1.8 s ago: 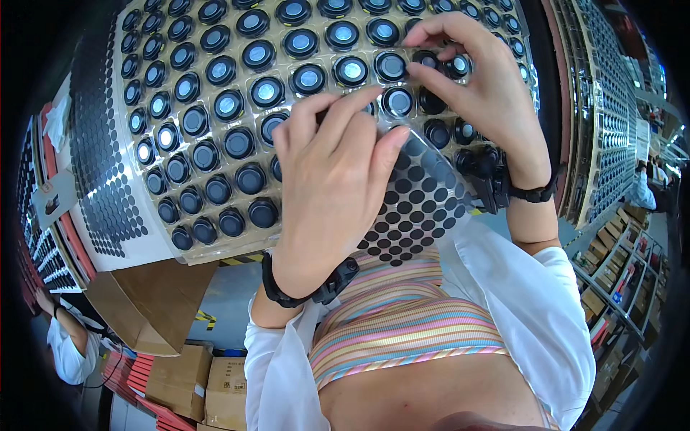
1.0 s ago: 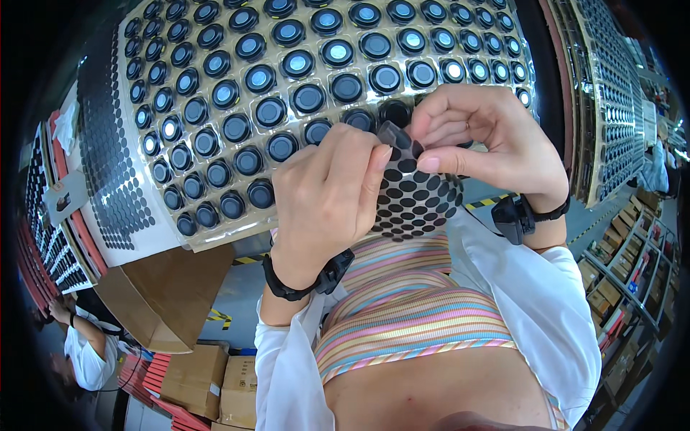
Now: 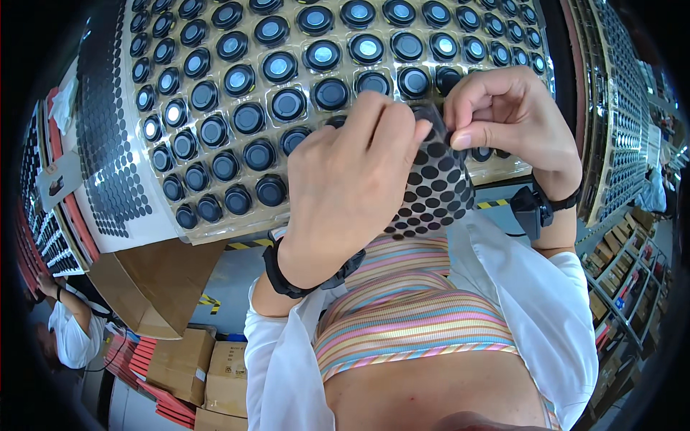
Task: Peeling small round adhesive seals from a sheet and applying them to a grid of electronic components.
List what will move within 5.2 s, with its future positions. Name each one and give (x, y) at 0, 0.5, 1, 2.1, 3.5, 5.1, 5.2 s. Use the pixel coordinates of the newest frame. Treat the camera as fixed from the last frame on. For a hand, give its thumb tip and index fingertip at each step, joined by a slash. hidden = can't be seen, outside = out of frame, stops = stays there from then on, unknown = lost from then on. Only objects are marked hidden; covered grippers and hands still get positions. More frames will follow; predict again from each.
clear sheet of black round seals: (431, 178) (457, 180) (462, 178) (432, 202) (406, 184) (375, 189) (375, 189)
black round seal: (450, 139) (444, 43) (446, 45) (446, 48) hidden hidden hidden
black round seal: hidden hidden hidden (442, 169) (362, 49) stops
left hand: (413, 132)/(398, 129) (451, 109)/(426, 106) (454, 107)/(428, 107) (420, 172)/(400, 163) (377, 124)/(353, 123) (344, 123)/(326, 118) (344, 123)/(326, 119)
right hand: (455, 148)/(452, 131) (458, 44)/(463, 40) (454, 49)/(463, 45) (447, 170)/(439, 148) (390, 40)/(406, 34) (331, 59)/(342, 46) (331, 58)/(342, 45)

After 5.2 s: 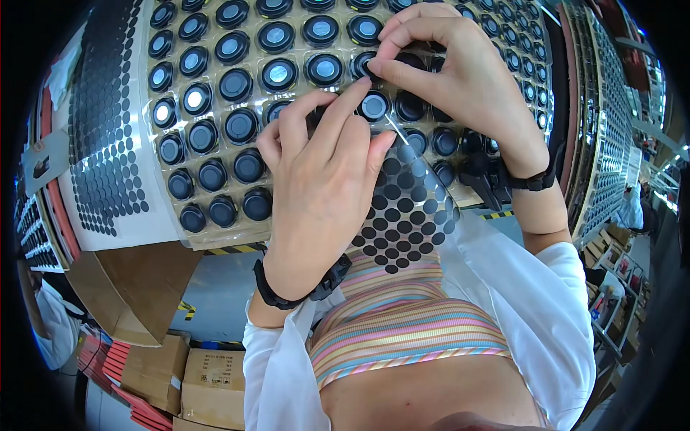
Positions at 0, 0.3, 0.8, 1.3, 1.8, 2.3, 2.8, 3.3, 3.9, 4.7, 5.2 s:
clear sheet of black round seals: (403, 203) (404, 203) (391, 194) (389, 203) (363, 191) (364, 190) (379, 206) (378, 204) (362, 202) stops
black round seal: hidden hidden hidden (417, 174) (403, 166) (389, 157) (323, 66) (319, 68) (320, 71) (320, 71) hidden
black round seal: hidden hidden hidden hidden hidden hidden hidden hidden hidden (395, 166) (323, 74)
left hand: (380, 136)/(358, 129) (377, 140)/(356, 132) (341, 148)/(325, 152) (345, 161)/(327, 168) (307, 139)/(293, 148) (317, 142)/(296, 153) (345, 143)/(321, 138) (348, 141)/(325, 137) (310, 169)/(292, 181) (316, 164)/(297, 171) (304, 144)/(285, 149)
right hand: (379, 71)/(390, 60) (382, 69)/(395, 60) (432, 157)/(422, 137) (421, 179)/(418, 153) (392, 146)/(385, 118) (399, 166)/(401, 144) (342, 68)/(345, 56) (339, 71)/(350, 58) (399, 177)/(395, 157) (399, 172)/(403, 149) (334, 82)/(341, 72)

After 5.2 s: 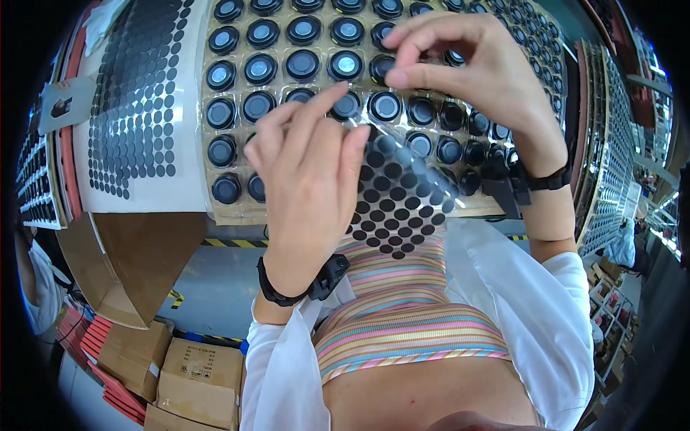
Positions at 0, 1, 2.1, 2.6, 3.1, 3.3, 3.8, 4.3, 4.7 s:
clear sheet of black round seals: (399, 194) (396, 192) (342, 181) (351, 179) (350, 181) (350, 182) (323, 190) (327, 197) (316, 186)
black round seal: (389, 72) (346, 64) stops
black round seal: hidden hidden (385, 98) (252, 66) stops
left hand: (358, 131)/(337, 134) (356, 133)/(336, 137) (278, 132)/(273, 146) (294, 123)/(279, 133) unknown
right hand: (397, 81)/(403, 74) (374, 64)/(384, 58) (393, 107)/(399, 97) (269, 58)/(282, 50) (270, 60)/(284, 49) (273, 55)/(286, 42) (400, 155)/(393, 131) (410, 176)/(406, 147) (401, 156)/(407, 135)

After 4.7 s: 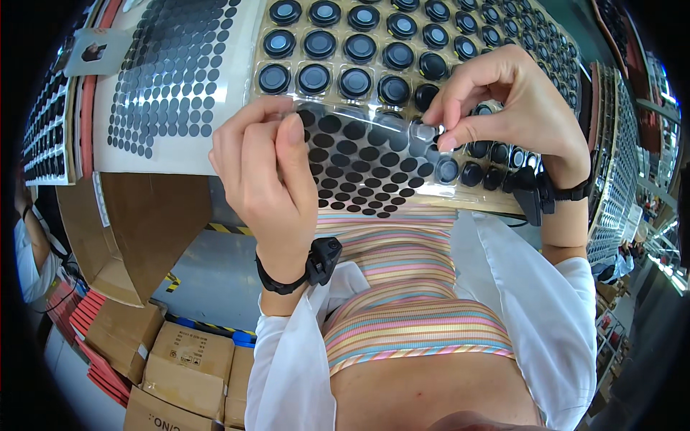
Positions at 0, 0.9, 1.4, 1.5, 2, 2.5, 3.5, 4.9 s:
clear sheet of black round seals: (364, 159) (354, 155) (352, 154) (352, 151) (342, 147) (286, 172) outside (434, 246)
clear plastic tray of round components: (461, 70) (461, 70) (461, 70) (461, 70) (461, 70) (482, 79) (499, 78) (454, 81)
black round seal: (440, 137) (279, 37) (276, 42) (279, 41) (280, 12) hidden hidden hidden
left hand: (296, 118)/(292, 130) (310, 95)/(293, 104) (307, 94)/(290, 103) (305, 94)/(288, 101) (285, 90)/(279, 100) (221, 126)/(219, 109) outside (424, 206)/(393, 207)
right hand: (443, 143)/(450, 125) (290, 33)/(298, 25) (290, 32)/(301, 21) (298, 24)/(310, 12) (618, 397)/(580, 344) (575, 160)/(580, 143) (453, 239)/(494, 208) (445, 219)/(446, 196)

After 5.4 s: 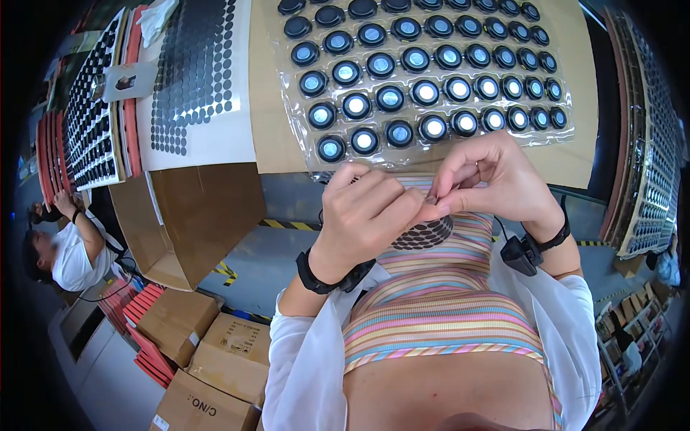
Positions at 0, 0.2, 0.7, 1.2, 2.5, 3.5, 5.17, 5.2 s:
clear sheet of black round seals: (424, 221) (420, 239) (427, 216) (446, 214) (447, 193) (425, 203) (434, 198) (435, 198)
black round seal: (433, 200) (437, 212) (458, 184) (466, 123) stops
left hand: (434, 210)/(408, 201) (437, 224)/(408, 211) (437, 189)/(410, 192) (461, 183)/(435, 185) (437, 184)/(409, 172) (426, 173)/(400, 179) (427, 157)/(402, 162) (427, 154)/(403, 159)
right hand: (439, 209)/(440, 193) (440, 221)/(438, 205) (462, 203)/(466, 189) (478, 127)/(487, 117) (459, 196)/(459, 179) (454, 133)/(460, 123) (457, 112)/(465, 103) (452, 108)/(461, 100)

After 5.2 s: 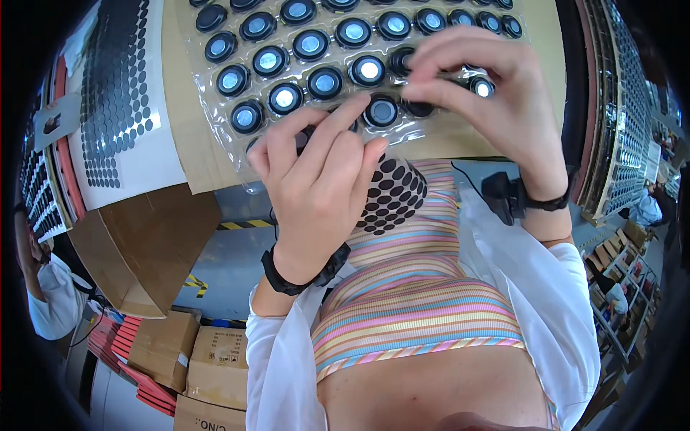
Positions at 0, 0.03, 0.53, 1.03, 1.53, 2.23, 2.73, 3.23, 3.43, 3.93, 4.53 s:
clear sheet of black round seals: (391, 192) (392, 191) (392, 189) (390, 182) (396, 192) (414, 188) (415, 188) (404, 178) (402, 186) (431, 184) (439, 183)
black round seal: (405, 85) (395, 76) (368, 69) (368, 69) (368, 69) (368, 69) (368, 69) (368, 69) (368, 69) hidden hidden
black round seal: hidden hidden hidden hidden (416, 167) (409, 61) stops
black round seal: hidden hidden hidden hidden hidden hidden hidden (432, 158) (432, 163) (460, 67) (443, 57)
left hand: (378, 145)/(349, 156) (378, 142)/(350, 151) (374, 128)/(348, 140) (362, 133)/(340, 142) (376, 147)/(348, 155) (411, 119)/(385, 123) (403, 117)/(381, 122) (352, 124)/(340, 135) (370, 132)/(355, 142) (426, 123)/(404, 122) (440, 111)/(417, 109)
right hand: (410, 89)/(420, 78) (404, 85)/(415, 74) (379, 74)/(389, 66) (413, 147)/(409, 113) (422, 167)/(428, 155) (422, 67)/(427, 53) (422, 66)/(433, 55) (438, 166)/(438, 141) (436, 165)/(439, 147) (468, 73)/(473, 60) (453, 63)/(459, 55)

